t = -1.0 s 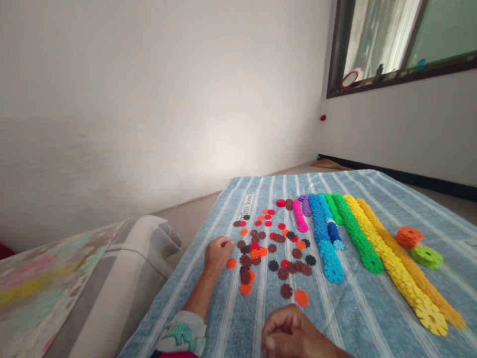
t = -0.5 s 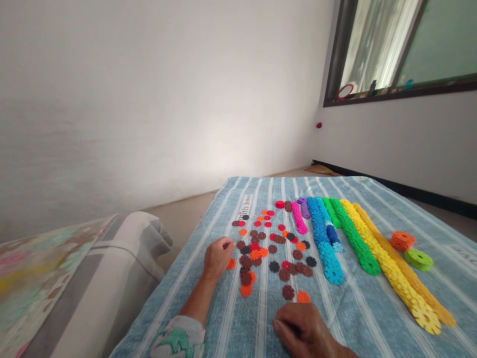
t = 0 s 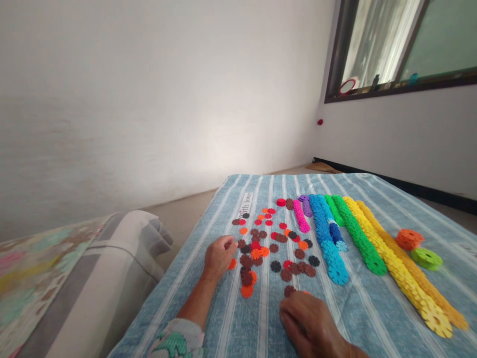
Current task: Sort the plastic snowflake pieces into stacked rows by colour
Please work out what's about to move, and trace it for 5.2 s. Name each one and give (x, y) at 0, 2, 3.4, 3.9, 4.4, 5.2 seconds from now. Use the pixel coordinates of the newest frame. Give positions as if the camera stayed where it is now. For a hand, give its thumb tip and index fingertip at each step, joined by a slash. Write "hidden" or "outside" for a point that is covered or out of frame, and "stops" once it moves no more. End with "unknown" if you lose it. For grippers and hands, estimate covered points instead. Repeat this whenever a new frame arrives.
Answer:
red snowflake piece: (269, 223) (269, 223) (281, 195) hidden hidden hidden
left hand: (234, 243)/(235, 241) (257, 222)/(258, 219) (279, 199)/(281, 197) (271, 194)/(270, 193) (232, 218)/(232, 220) (233, 221)/(234, 224)
right hand: (286, 316)/(285, 327) (275, 297)/(280, 316) unknown

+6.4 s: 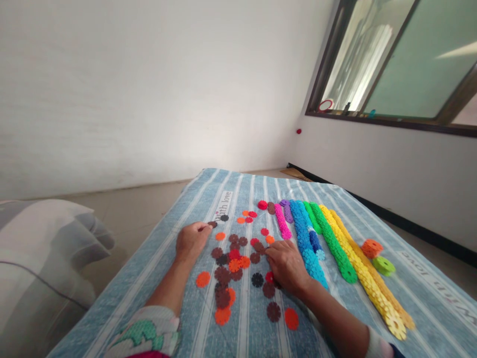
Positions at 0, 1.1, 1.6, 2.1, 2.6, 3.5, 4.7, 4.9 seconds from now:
red snowflake piece: hidden (276, 246) (272, 213) (262, 206) hidden hidden hidden hidden
right hand: (269, 255)/(268, 263) (277, 248)/(277, 252) (272, 216)/(268, 211) (265, 205)/(262, 198) (262, 207)/(259, 200) (274, 216)/(271, 217) (264, 234)/(261, 227) (263, 235)/(260, 231)

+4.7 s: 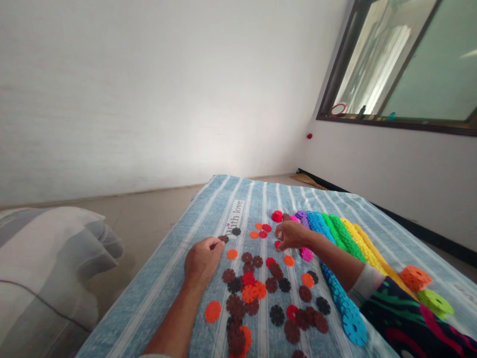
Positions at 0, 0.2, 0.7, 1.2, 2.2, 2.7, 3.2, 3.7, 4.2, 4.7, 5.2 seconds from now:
red snowflake piece: (278, 245) (278, 243) (281, 211) (276, 215) hidden hidden hidden hidden hidden hidden hidden
red snowflake piece: (267, 228) (267, 228) (267, 228) (267, 228) (268, 225) (282, 209) (277, 215) hidden hidden hidden hidden
red snowflake piece: hidden hidden hidden hidden hidden (266, 228) (266, 228) (266, 226) (275, 212) (280, 211) (277, 214)
right hand: (281, 249)/(277, 240) (280, 250)/(277, 245) (286, 214)/(281, 210) (277, 217)/(274, 214) (270, 231)/(268, 228) (282, 214)/(283, 208) (279, 215)/(279, 207) (268, 232)/(265, 228) (274, 218)/(273, 215) (282, 216)/(280, 211) (281, 221)/(279, 208)

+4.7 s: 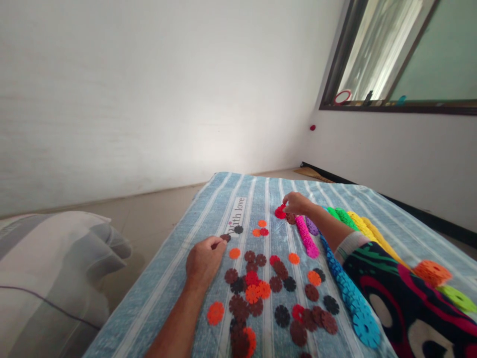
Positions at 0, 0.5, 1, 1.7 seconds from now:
right hand: (285, 212)/(283, 207) (284, 217)/(281, 203) (280, 218)/(279, 209) (269, 233)/(273, 231)

